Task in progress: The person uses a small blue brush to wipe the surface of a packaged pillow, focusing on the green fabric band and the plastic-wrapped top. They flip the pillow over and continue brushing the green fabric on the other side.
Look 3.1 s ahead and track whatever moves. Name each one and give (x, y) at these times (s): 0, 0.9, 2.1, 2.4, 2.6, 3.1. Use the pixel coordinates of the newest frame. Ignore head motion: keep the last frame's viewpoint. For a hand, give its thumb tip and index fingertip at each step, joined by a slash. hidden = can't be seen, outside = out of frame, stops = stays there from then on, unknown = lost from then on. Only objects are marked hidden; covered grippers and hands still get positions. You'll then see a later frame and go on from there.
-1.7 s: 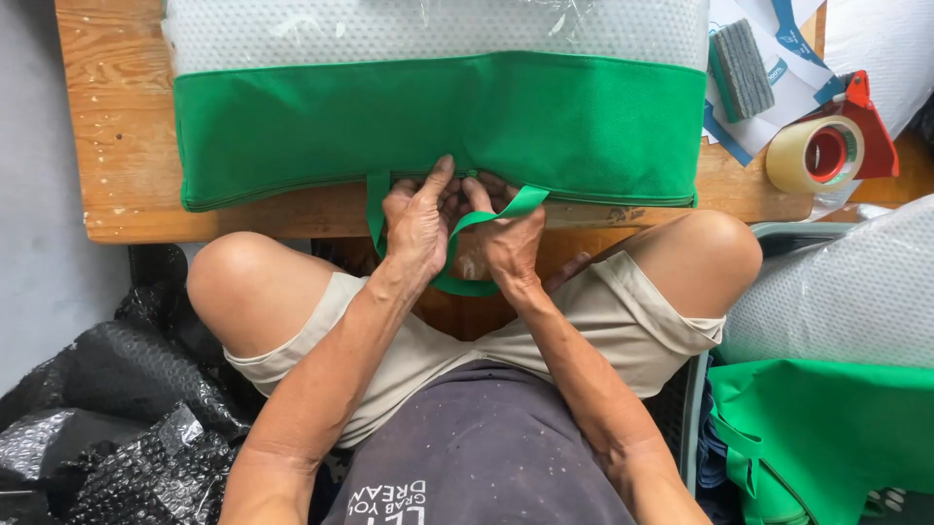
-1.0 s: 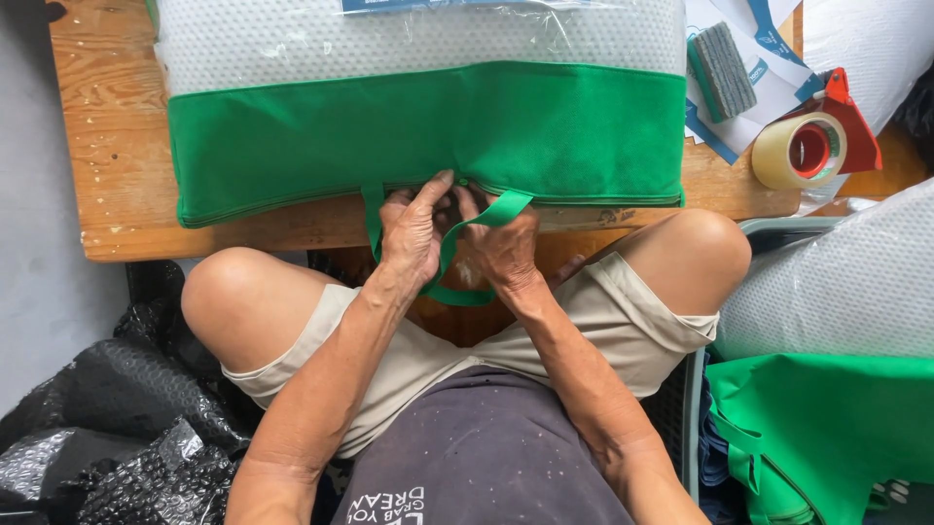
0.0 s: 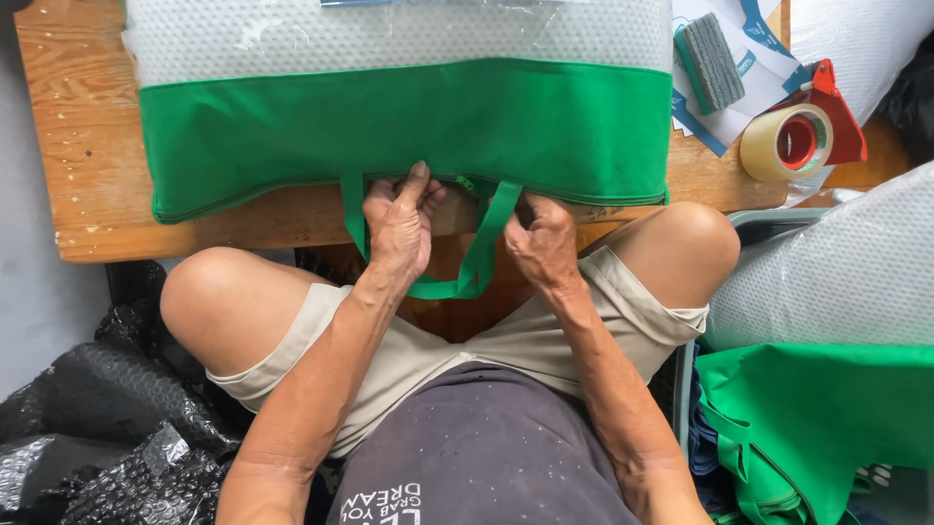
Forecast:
left hand: (427, 166)/(415, 171) (453, 172)/(444, 173) (440, 178)/(428, 178) (435, 179)/(421, 178) (433, 184)/(418, 183) (434, 189)/(430, 194)
right hand: (504, 203)/(501, 208) (488, 198)/(491, 210) (603, 209)/(609, 220) (644, 207)/(656, 215) (671, 201)/(685, 207) (695, 143)/(694, 123)

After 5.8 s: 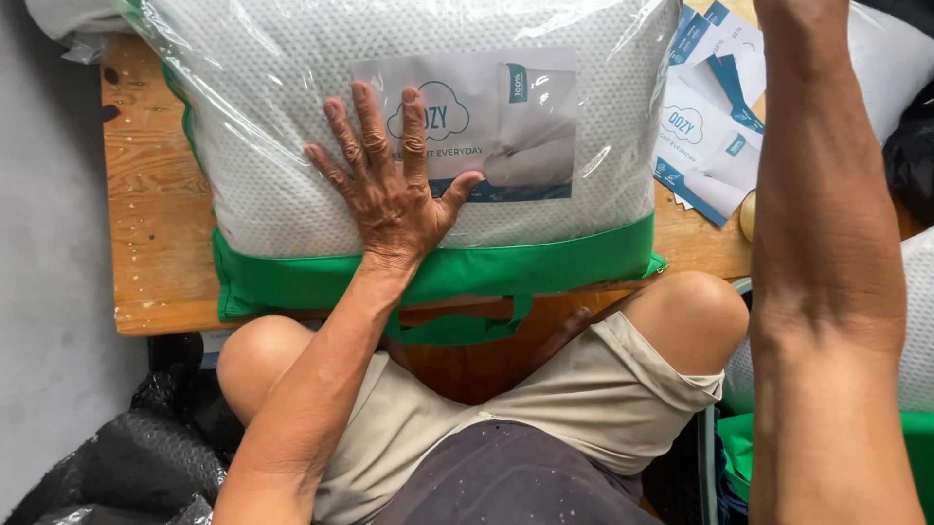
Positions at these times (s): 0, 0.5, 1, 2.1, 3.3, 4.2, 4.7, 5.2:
packaged pillow in clear and green zip bag: (423, 131) (424, 133) (435, 132) (437, 140) (446, 128) (453, 133) (454, 127) (446, 129)
small teal brush with grey pad: hidden (546, 15) (669, 50) (683, 167) (469, 71) (555, 91) (618, 91) (670, 119)
left hand: (483, 176)/(410, 95) (488, 175)/(416, 91) (490, 158)/(418, 74) (493, 165)/(422, 79) (467, 132)/(403, 43) (480, 137)/(413, 42) (480, 135)/(414, 40) (484, 123)/(409, 33)

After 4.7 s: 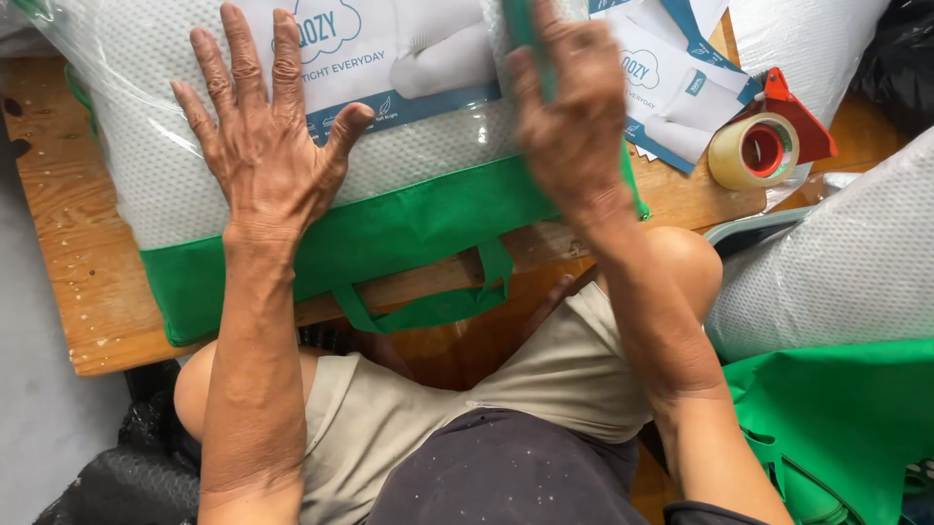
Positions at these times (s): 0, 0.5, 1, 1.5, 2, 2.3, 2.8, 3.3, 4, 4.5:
packaged pillow in clear and green zip bag: (350, 105) (346, 109) (357, 110) (363, 110) (356, 112) (352, 113) (350, 113) (341, 130) (362, 133) (371, 140)
small teal brush with grey pad: (527, 36) (602, 61) (590, 60) (433, 129) (485, 128) (510, 149) (406, 211) (583, 119) (425, 245) (522, 202)
left hand: (368, 111)/(282, 11) (377, 96)/(276, 4) (367, 106)/(289, 25) (365, 106)/(287, 22) (364, 100)/(289, 20) (360, 100)/(282, 21) (397, 152)/(316, 44) (495, 252)/(455, 259) (500, 299)/(501, 307) (486, 214)/(399, 139)
right hand: (513, 62)/(534, 6) (599, 77)/(613, 54) (568, 95)/(603, 30) (467, 162)/(438, 118) (485, 177)/(497, 125) (515, 190)/(515, 138) (422, 231)/(444, 193) (575, 159)/(614, 105) (455, 269)/(459, 225) (515, 216)/(553, 193)

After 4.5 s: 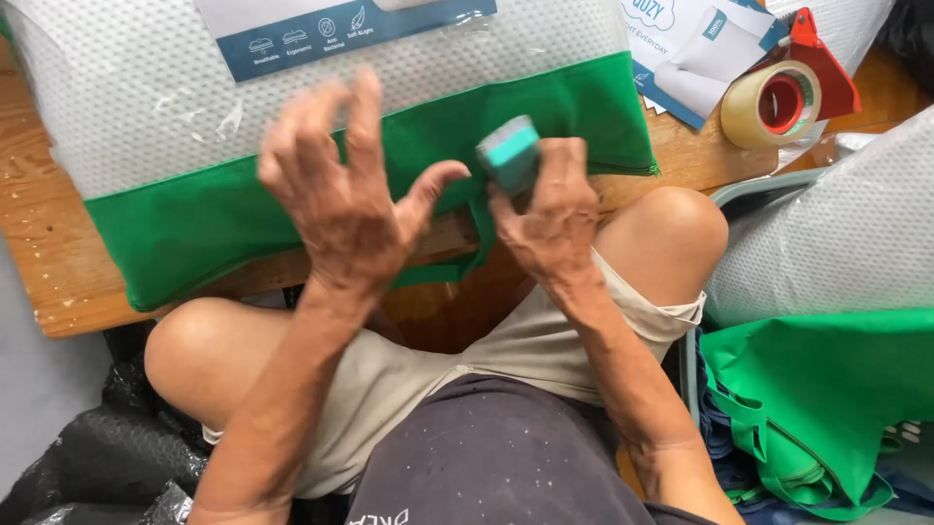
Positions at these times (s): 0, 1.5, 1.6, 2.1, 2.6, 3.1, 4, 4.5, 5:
packaged pillow in clear and green zip bag: (336, 85) (324, 72) (327, 71) (332, 97) (323, 112) (328, 113) (309, 36) (300, 30) (322, 69)
small teal brush with grey pad: (511, 160) (613, 83) (611, 139) (664, 151) (607, 161) (625, 56) (657, 114) outside (621, 167)
left hand: (470, 173)/(369, 85) (423, 154)/(300, 55) (421, 154)/(299, 54) (427, 148)/(294, 54) (423, 148)/(291, 56) (430, 143)/(298, 57) (424, 160)/(303, 74) stops
right hand: (504, 177)/(545, 151) (622, 105)/(617, 106) (618, 158)/(624, 165) (670, 173)/(688, 109) (615, 184)/(612, 192) (624, 83)/(651, 37) (670, 126)/(669, 82) outside (630, 178)/(627, 133)

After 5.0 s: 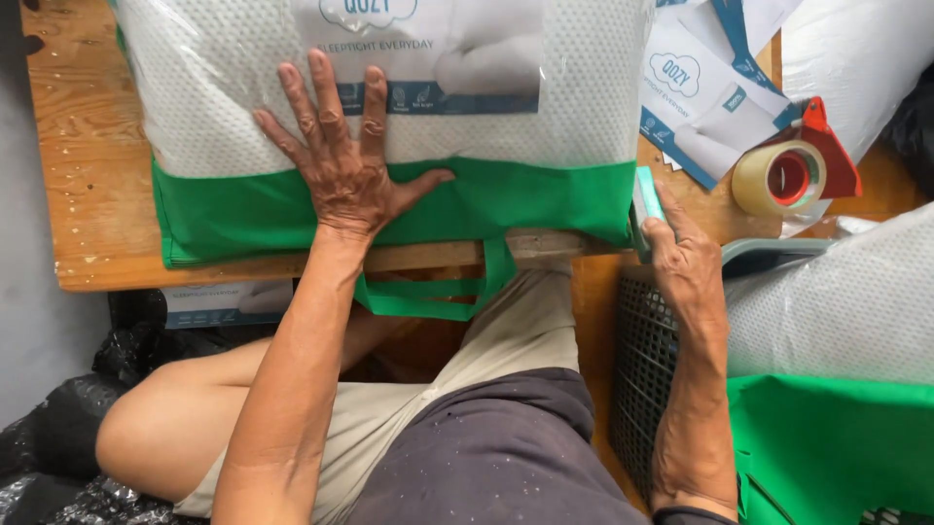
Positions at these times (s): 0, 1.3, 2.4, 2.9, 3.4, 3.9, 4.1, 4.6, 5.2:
packaged pillow in clear and green zip bag: (391, 76) (402, 49) (384, 26) (360, 40) (382, 52) (369, 61) stops
small teal brush with grey pad: (647, 209) (678, 135) (412, 128) (330, 179) (469, 161) (177, 198) (86, 245) (254, 194) (420, 116)
left hand: (463, 170)/(375, 77) (450, 142)/(383, 46) (188, 138)/(111, 113) (336, 187)/(257, 149) (487, 169)/(427, 129) (218, 190)/(118, 196) (131, 232)/(31, 246) (285, 191)/(219, 178) (406, 124)/(384, 87)
right hand: (654, 220)/(656, 179) (636, 150)/(718, 104) (423, 162)/(439, 80) (340, 225)/(349, 135) outside (474, 8)/outside (474, 4)/outside (480, 13)/outside (490, 10)/outside

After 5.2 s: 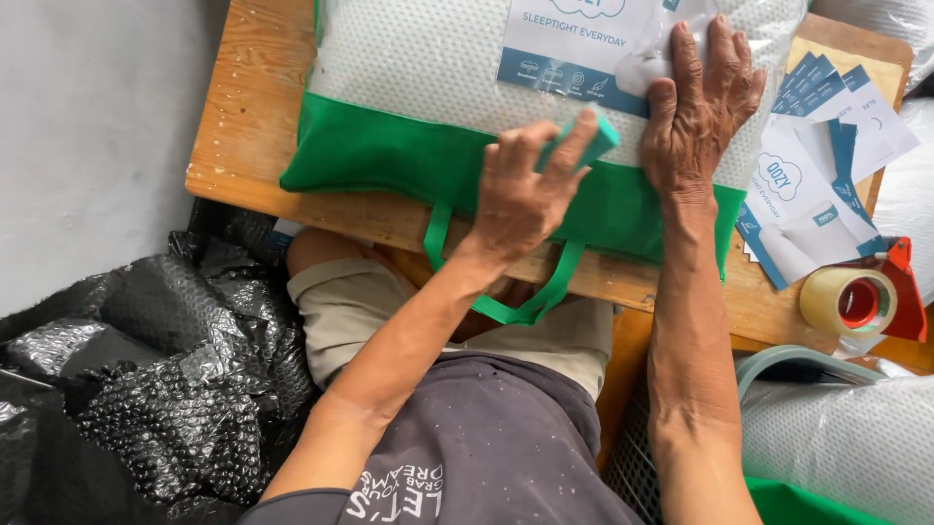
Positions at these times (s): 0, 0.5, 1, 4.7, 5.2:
packaged pillow in clear and green zip bag: (543, 85) (540, 88) (543, 79) (594, 67) (570, 69)
small teal brush with grey pad: (579, 146) (316, 100) (417, 39) hidden hidden
left hand: (558, 148)/(568, 114) (328, 97)/(285, 70) (447, 59)/(392, 7) unknown
right hand: (665, 79)/(680, 26) (652, 82)/(670, 30) (661, 86)/(675, 33) (640, 131)/(673, 76) (642, 135)/(673, 79)

